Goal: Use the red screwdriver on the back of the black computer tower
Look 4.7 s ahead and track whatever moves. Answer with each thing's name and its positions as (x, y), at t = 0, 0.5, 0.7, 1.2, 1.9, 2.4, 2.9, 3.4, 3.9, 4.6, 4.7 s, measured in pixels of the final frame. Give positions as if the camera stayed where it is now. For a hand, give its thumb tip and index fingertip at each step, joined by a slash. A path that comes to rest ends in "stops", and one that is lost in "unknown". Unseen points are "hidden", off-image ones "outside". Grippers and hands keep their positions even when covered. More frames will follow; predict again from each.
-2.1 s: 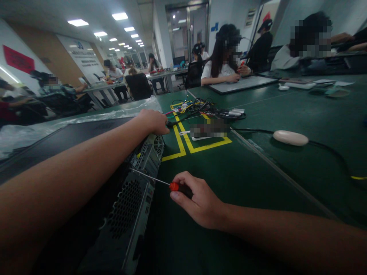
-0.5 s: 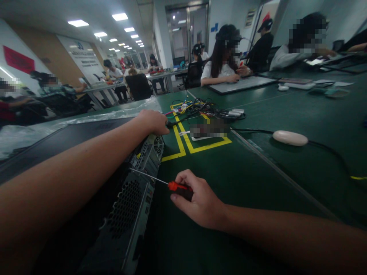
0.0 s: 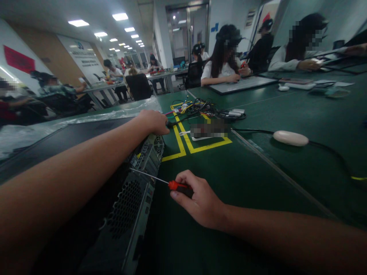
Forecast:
right hand: (171, 194)/(175, 189) (171, 193)/(173, 190) (172, 192)/(172, 190) (172, 191)/(171, 190) (173, 191)/(170, 191) (172, 192)/(172, 192) (169, 197)/(174, 197) (170, 197)/(174, 188) (172, 189)/(172, 190) (172, 192)/(176, 187) (173, 192)/(176, 187)

